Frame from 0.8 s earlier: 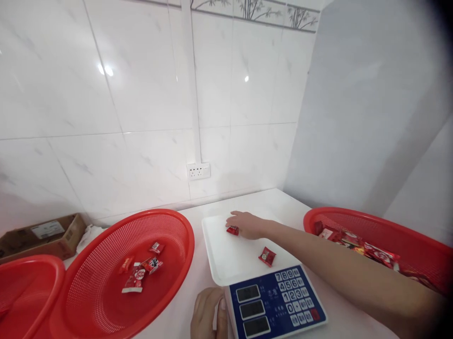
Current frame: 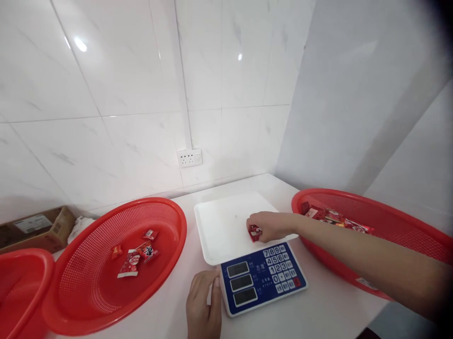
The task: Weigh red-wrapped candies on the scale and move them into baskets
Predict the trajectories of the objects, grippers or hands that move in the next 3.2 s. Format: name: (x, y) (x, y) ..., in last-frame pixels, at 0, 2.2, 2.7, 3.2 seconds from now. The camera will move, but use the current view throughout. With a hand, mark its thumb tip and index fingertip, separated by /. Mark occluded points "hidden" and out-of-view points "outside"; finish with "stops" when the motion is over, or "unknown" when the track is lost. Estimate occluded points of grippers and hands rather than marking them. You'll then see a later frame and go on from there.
small orange candy: hidden (346, 224) (333, 206) (244, 220)
handful of red candy packets: hidden (359, 250) (357, 227) (266, 218)
right hand: (262, 240)/(253, 237) (357, 255)/(351, 247) (335, 213)/(332, 211) (255, 213)/(247, 205)

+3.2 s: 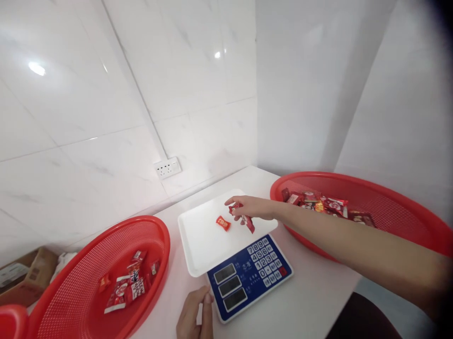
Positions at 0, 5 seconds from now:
handful of red candy packets: (243, 217) (237, 227)
right hand: (231, 215)/(225, 207) (252, 216)/(246, 213)

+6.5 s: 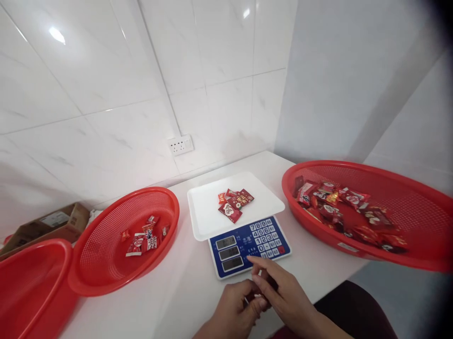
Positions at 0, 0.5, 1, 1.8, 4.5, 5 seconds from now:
dark red candy packet: (260, 285) (281, 288) (290, 278) (281, 271) (211, 208) (211, 208)
red candy packet with white print: hidden hidden hidden hidden (342, 205) (318, 186)
left hand: (267, 297)/(268, 304) (279, 294)/(274, 306) (284, 280)/(284, 298) (262, 258)/(264, 283) unknown
right hand: (254, 276)/(244, 261) (273, 290)/(279, 301) (288, 273)/(288, 294) (289, 263)/(288, 284) (338, 216)/(331, 209) (307, 185)/(303, 189)

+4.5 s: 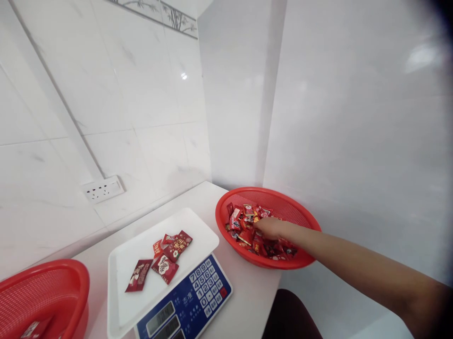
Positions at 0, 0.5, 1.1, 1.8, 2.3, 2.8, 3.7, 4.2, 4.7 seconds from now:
red candy packet with white print: (259, 226) (236, 218) (166, 257) (152, 266) (152, 266) (152, 266) (155, 292) (159, 272) (159, 274)
right hand: (259, 237)/(254, 232) (228, 219)/(228, 223) (166, 274)/(152, 253) (205, 280)/(198, 273) outside (214, 338)/outside outside outside outside

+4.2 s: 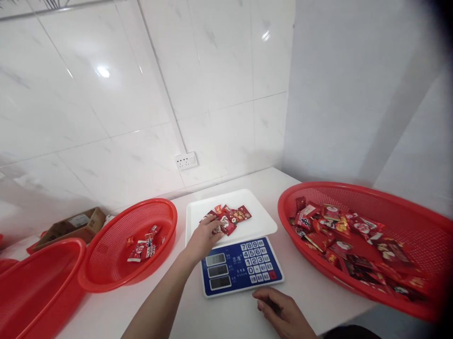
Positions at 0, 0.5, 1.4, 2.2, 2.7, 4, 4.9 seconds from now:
dark red candy packet: (210, 217) (210, 217) (210, 217) (210, 217) (210, 217) (208, 213) (172, 214)
red candy packet with white print: (217, 228) (217, 229) (217, 229) (217, 229) (217, 229) (205, 218) (168, 238)
red plastic basket: (39, 287) (39, 287) (39, 287) (51, 283) (121, 246) (145, 231) (145, 231)
left hand: (221, 232)/(224, 224) (254, 320)/(262, 314) (256, 317)/(264, 314) (105, 265)/(91, 262) (157, 247)/(154, 245) (207, 216)/(211, 213) (235, 227)/(226, 203)
right hand: (256, 299)/(252, 300) (255, 306)/(247, 304) (257, 311)/(251, 315) (256, 306)/(248, 306) stops

